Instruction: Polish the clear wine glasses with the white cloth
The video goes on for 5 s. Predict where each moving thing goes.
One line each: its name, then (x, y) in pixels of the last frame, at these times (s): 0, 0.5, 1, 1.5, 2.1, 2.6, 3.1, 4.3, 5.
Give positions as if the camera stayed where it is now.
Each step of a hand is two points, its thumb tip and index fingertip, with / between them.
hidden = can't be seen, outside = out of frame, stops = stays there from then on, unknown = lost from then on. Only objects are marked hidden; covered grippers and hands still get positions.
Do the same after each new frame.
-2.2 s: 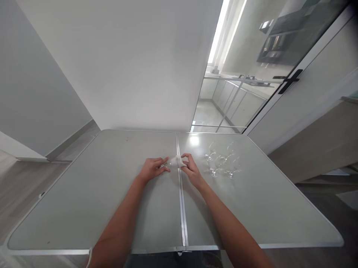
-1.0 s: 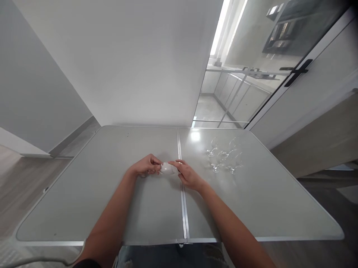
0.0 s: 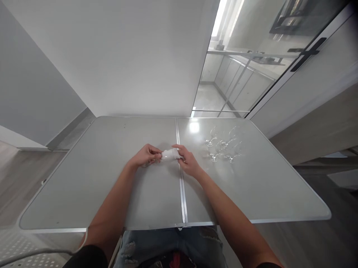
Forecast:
clear wine glass: (168, 155) (174, 153) (171, 148) (173, 146) (174, 153) (173, 154) (171, 143) (171, 143) (167, 149)
white cloth: (171, 155) (178, 153) (186, 138) (184, 140) (176, 152) (174, 158) hidden (174, 145) (173, 157)
left hand: (163, 156)/(164, 158) (170, 158)/(171, 149) (162, 154)/(169, 151) (168, 149)/(166, 154) (172, 158)/(169, 159) (170, 157)/(169, 161) (167, 147)/(166, 150) (171, 149)/(171, 156) (169, 149)/(167, 142)
right hand: (179, 160)/(172, 148) (184, 150)/(183, 140) (189, 147)/(189, 138) (185, 149)/(184, 142) (186, 153)/(177, 151) (185, 159)/(179, 162) unknown

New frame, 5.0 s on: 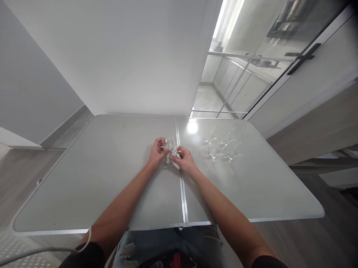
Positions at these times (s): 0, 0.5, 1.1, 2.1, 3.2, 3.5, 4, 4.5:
clear wine glass: (168, 148) (168, 149) (167, 147) (165, 146) (164, 146) (164, 146) (168, 148) (190, 149)
white cloth: (175, 157) (175, 154) (175, 150) (179, 149) (177, 151) (178, 145) (178, 156) (193, 162)
left hand: (171, 149)/(168, 142) (170, 151)/(168, 139) (170, 152)/(167, 139) (172, 151)/(159, 139) (169, 149)/(157, 137) (170, 149)/(159, 137) (174, 153)/(165, 137) (173, 155)/(170, 140)
right hand: (171, 157)/(176, 154) (171, 157)/(174, 155) (173, 156)/(176, 155) (182, 146)/(179, 143) (178, 150)/(177, 147) (177, 153)/(174, 145) (174, 153)/(174, 150) (193, 161)/(192, 156)

